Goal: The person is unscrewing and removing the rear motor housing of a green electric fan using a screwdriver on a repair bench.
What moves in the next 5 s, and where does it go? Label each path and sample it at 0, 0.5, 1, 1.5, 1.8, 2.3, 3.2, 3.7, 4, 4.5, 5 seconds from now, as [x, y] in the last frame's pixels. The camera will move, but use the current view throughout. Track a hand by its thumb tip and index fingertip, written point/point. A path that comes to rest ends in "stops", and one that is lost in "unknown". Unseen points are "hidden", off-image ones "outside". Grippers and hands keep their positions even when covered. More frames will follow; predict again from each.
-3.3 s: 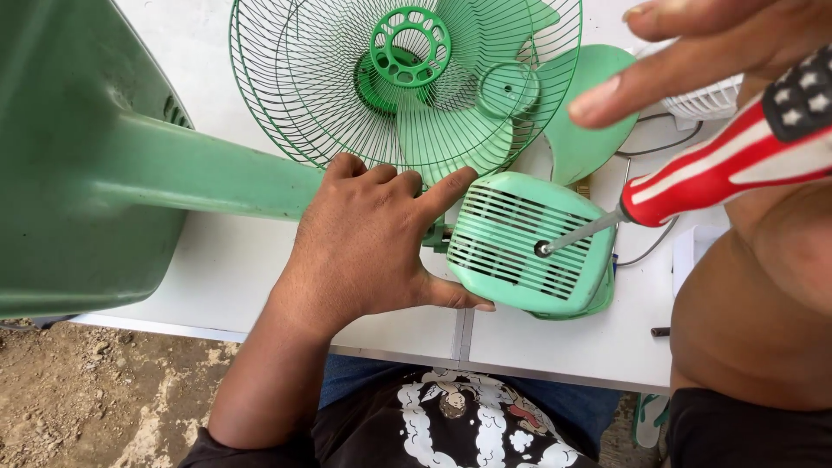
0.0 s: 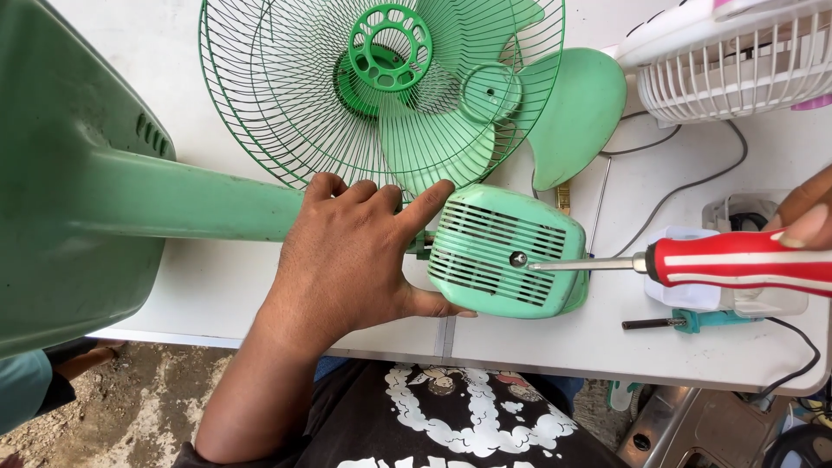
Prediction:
red and white flag-pattern screwdriver: hidden hidden [769, 291] hidden hidden hidden hidden hidden [626, 261] [620, 280] hidden

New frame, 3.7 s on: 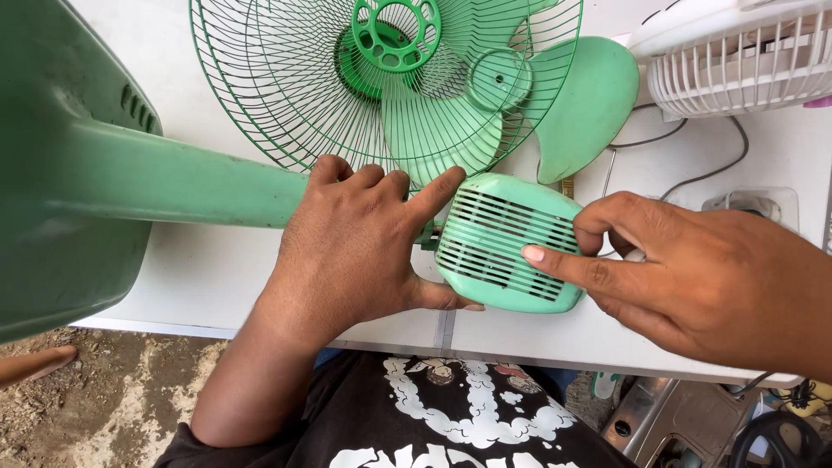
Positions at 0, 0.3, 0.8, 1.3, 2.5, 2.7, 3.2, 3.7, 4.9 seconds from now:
red and white flag-pattern screwdriver: hidden [641, 256] [634, 276] hidden hidden hidden [630, 220] hidden [785, 225]
green fan stand with base and motor: [117, 172] [118, 169] [119, 164] [116, 165] [119, 162] [115, 160] [118, 155] [123, 156] [152, 160]
right hand: [600, 281]/[540, 255] [566, 269]/[543, 233] [561, 271]/[545, 245] [558, 266]/[546, 250] [563, 241]/[575, 241] [561, 238]/[568, 231] [561, 233]/[549, 223] [585, 206]/[555, 218] [741, 225]/[740, 218]

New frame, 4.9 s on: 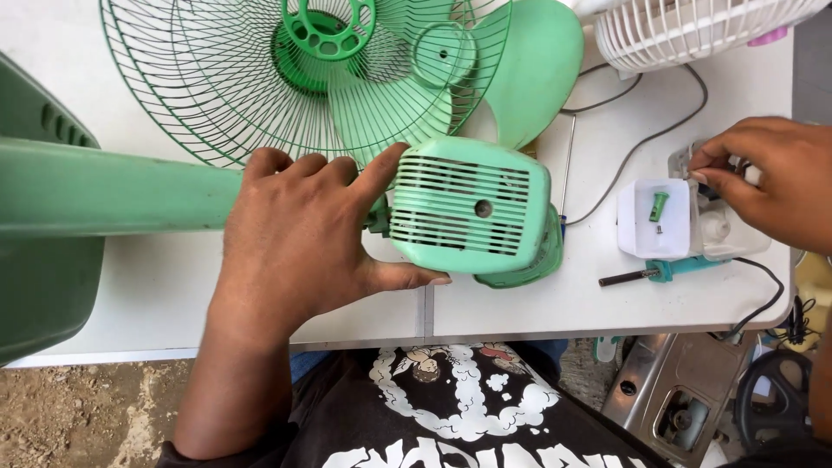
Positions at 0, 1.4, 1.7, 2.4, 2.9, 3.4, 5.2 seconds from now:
red and white flag-pattern screwdriver: [741, 168] [628, 161] [577, 173] [574, 190] [571, 205] hidden hidden
green vented rear motor housing: [468, 208] [468, 208] [468, 208] [470, 194] [711, 146] [669, 177] [654, 188]
green fan stand with base and motor: [58, 189] [28, 192] [28, 193] [16, 198] [33, 173] [40, 227] hidden
left hand: [445, 287]/[393, 148] [438, 294]/[389, 152] [440, 288]/[386, 150] [448, 286]/[390, 135] [385, 227]/[364, 188] [322, 224]/[341, 234] unknown
right hand: [701, 174]/[699, 167] [665, 165]/[690, 191] [574, 193]/[604, 189] [469, 286]/[533, 127] [669, 243]/outside [654, 219]/[795, 152] [631, 253]/[780, 154]

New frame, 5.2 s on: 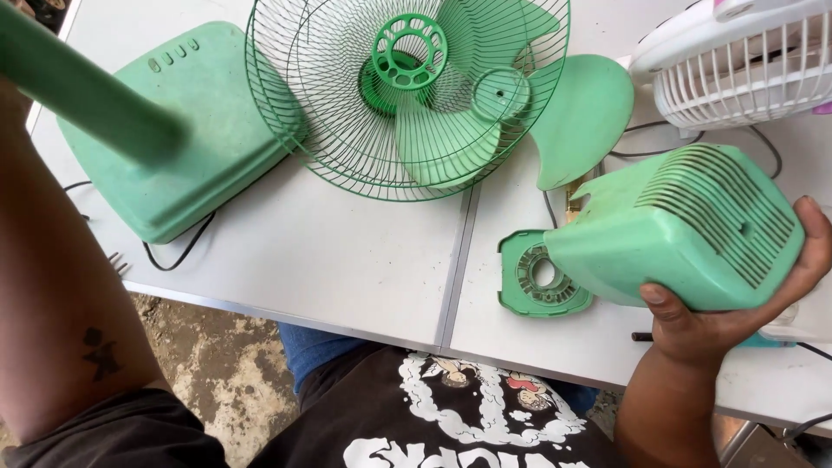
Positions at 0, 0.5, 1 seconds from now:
green vented rear motor housing: [679, 230] [634, 236] [602, 224]
right hand: [649, 291]/[810, 210] [638, 299]/[734, 243] [581, 285]/[698, 191]

